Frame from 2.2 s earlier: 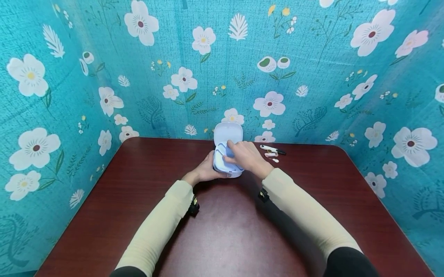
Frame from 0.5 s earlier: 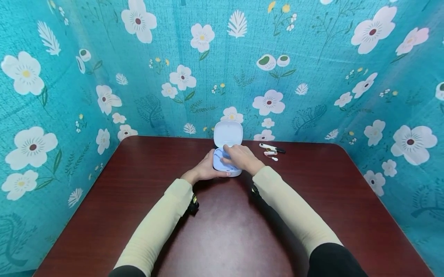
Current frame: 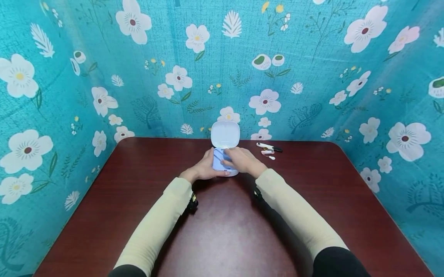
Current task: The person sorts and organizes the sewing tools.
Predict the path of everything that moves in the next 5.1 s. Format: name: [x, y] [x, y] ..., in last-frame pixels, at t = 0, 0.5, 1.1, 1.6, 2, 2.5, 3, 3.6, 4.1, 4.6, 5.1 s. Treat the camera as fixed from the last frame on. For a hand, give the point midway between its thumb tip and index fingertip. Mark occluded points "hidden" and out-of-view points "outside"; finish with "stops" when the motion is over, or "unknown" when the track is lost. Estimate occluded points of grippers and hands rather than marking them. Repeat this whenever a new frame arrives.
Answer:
white thread snips with black cap: [269, 147] [269, 147] [269, 147] [269, 147] [269, 147] [269, 147] [269, 147] [269, 149] [268, 147] [261, 148] [255, 150]
right hand: [227, 160] [235, 161] [247, 162] [266, 152] [277, 148] [282, 148] [278, 148] [274, 151] [275, 150] [268, 151] [261, 153]

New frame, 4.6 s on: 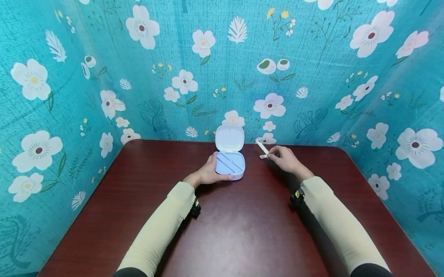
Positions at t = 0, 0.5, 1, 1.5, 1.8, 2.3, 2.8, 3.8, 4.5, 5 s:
white thread snips with black cap: [266, 151] [258, 153] [254, 157] [245, 161] [241, 162] [234, 161] [229, 161] stops
right hand: [273, 155] [265, 157] [261, 161] [254, 166] [249, 167] [241, 165] [237, 165] [237, 165] [247, 168] [261, 167]

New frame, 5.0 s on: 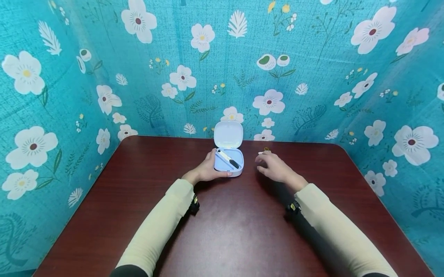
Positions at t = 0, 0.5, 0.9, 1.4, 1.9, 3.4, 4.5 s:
small white needle threader: [275, 159] [275, 159] [275, 159] [273, 158] [270, 161] [241, 156] [235, 155]
right hand: [260, 165] [274, 160] [279, 158] [277, 159] [276, 163] [246, 156] [247, 151]

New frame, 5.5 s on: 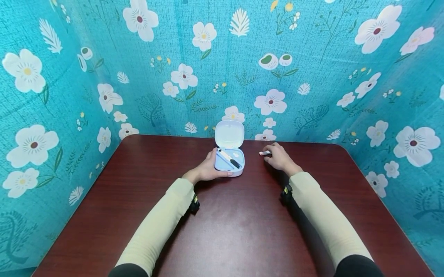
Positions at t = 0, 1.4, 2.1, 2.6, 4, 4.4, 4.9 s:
small pinkish-white seam ripper: [265, 153] [260, 158] [249, 159] [240, 159] [222, 164] stops
right hand: [269, 154] [267, 160] [255, 162] [246, 160] [237, 157] [257, 150] [271, 149]

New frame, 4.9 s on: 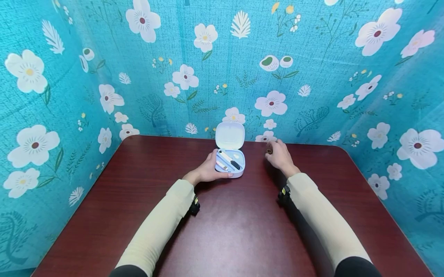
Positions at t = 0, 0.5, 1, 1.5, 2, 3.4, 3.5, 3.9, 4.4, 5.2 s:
pale blue sewing box with hinged lid: [230, 150] [230, 150] [230, 150] [230, 150] [230, 150] [230, 150] [230, 150] [230, 152] [230, 158] [230, 163]
small gold thimble ring: [268, 150] [267, 151] [259, 155] [247, 156] [243, 155] [242, 159] [242, 159] [242, 159] [242, 159] hidden
left hand: [227, 161] [228, 160] [228, 161] [228, 161] [228, 160] [222, 132] [223, 131] [224, 135] [223, 141] [227, 159]
right hand: [271, 150] [272, 150] [263, 154] [251, 155] [246, 156] [247, 132] [247, 132] [249, 134] [247, 143] [246, 159]

